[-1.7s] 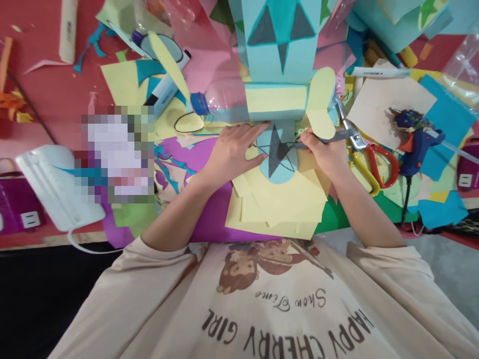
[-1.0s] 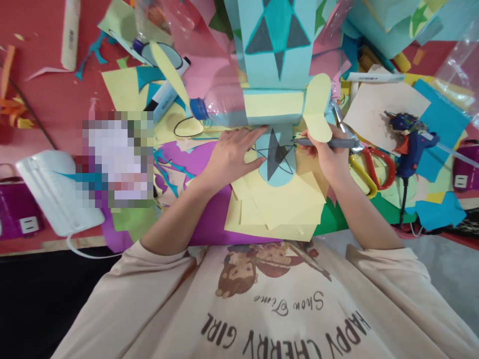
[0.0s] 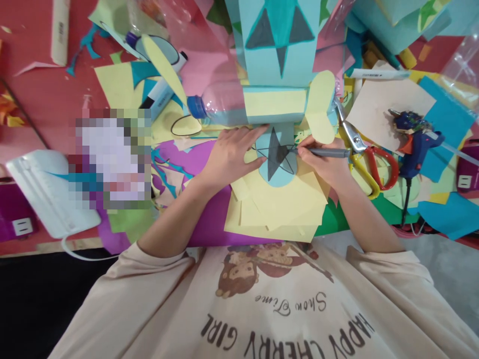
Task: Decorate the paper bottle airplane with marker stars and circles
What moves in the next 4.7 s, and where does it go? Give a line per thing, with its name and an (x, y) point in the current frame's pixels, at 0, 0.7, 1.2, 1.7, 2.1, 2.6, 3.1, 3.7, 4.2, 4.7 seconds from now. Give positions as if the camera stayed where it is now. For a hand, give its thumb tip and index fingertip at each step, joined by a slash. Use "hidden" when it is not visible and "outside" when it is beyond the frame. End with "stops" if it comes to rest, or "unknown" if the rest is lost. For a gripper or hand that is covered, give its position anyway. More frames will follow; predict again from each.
right hand: (298, 152)/(298, 156) (300, 148)/(301, 153) (303, 147)/(305, 153) (297, 148)/(297, 152) (300, 147)/(300, 154) (301, 149)/(303, 155) (299, 150)/(301, 156) (301, 149)/(301, 155) (302, 147)/(303, 153) (303, 143)/(305, 150)

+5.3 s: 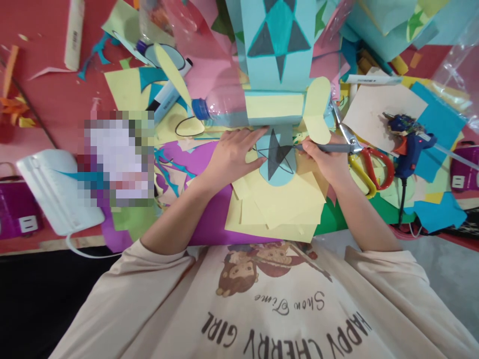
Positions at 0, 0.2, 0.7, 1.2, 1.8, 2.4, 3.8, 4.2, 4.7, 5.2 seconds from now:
gray marker: (326, 148) (324, 148) (292, 154) (289, 155) (289, 155) (290, 155) (295, 153) (295, 154) (297, 152) (300, 150)
right hand: (301, 143)/(304, 150) (300, 144)/(302, 148) (275, 151)/(277, 151) (272, 155)/(274, 155) (274, 155)/(275, 155) (275, 154)/(276, 155) (278, 152)/(279, 154) (277, 154)/(280, 155) (279, 151)/(281, 153) (283, 150)/(284, 152)

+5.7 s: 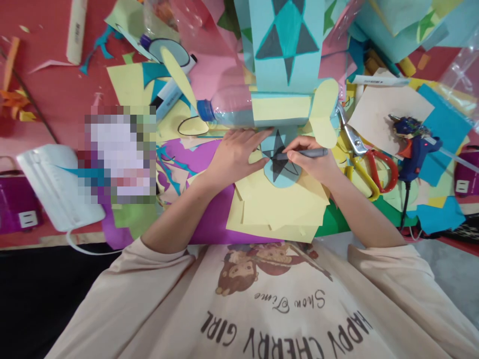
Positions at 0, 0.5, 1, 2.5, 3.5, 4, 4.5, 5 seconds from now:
gray marker: (300, 154) (302, 151) (302, 152) (302, 151) (309, 154) (309, 153) (317, 149) (310, 152)
right hand: (285, 154)/(285, 157) (286, 149)/(286, 152) (289, 151)/(287, 155) (285, 150)/(285, 152) (284, 155)/(302, 162) stops

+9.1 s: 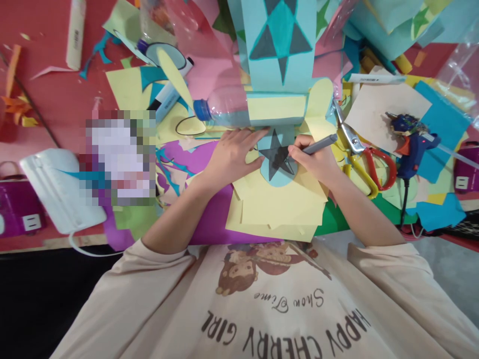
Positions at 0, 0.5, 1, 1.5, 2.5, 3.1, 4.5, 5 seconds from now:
gray marker: (314, 148) (309, 150) (315, 146) (312, 148) (313, 147) (316, 144) (385, 135) (347, 109)
left hand: (259, 155)/(266, 133) (259, 155)/(266, 133) (258, 155)/(266, 133) (258, 155)/(266, 133) (258, 154)/(266, 133) (258, 154)/(266, 132) (260, 152)/(267, 133) (255, 140)/(264, 125)
right hand: (287, 148)/(303, 158) (290, 159)/(306, 161) (291, 152)/(308, 159) (288, 152)/(307, 157) (288, 147)/(305, 156) (291, 146)/(307, 154) (359, 109)/(370, 85) (310, 111)/(334, 80)

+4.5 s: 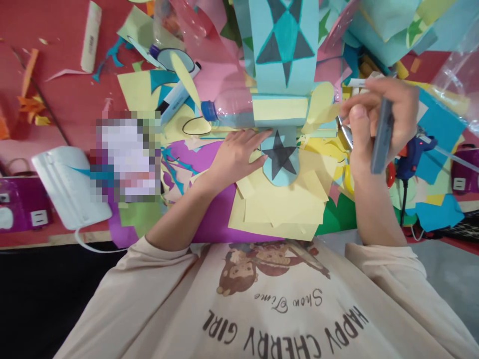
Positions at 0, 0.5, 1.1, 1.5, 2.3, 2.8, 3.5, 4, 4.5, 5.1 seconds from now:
gray marker: (382, 135) (347, 111) (308, 177) (366, 141) (381, 128) (384, 127) (338, 122) (319, 136) (314, 138) (314, 141)
plastic bottle airplane with paper wings: (278, 110) (273, 101) (267, 110) (276, 121) (286, 120) (286, 119) (292, 126) (297, 132) stops
left hand: (262, 153)/(269, 134) (258, 141)/(266, 126) (279, 168)/(263, 120) (260, 165)/(254, 125) (250, 139)/(243, 95) (252, 132)/(236, 97) unknown
right hand: (358, 110)/(368, 88) (312, 112)/(334, 83) (285, 156)/(290, 155) (340, 114)/(335, 118) (363, 98)/(370, 91) (371, 105)/(359, 92) (312, 106)/(314, 112) (290, 123)/(301, 137) (285, 128)/(294, 140) (284, 133)/(296, 148)

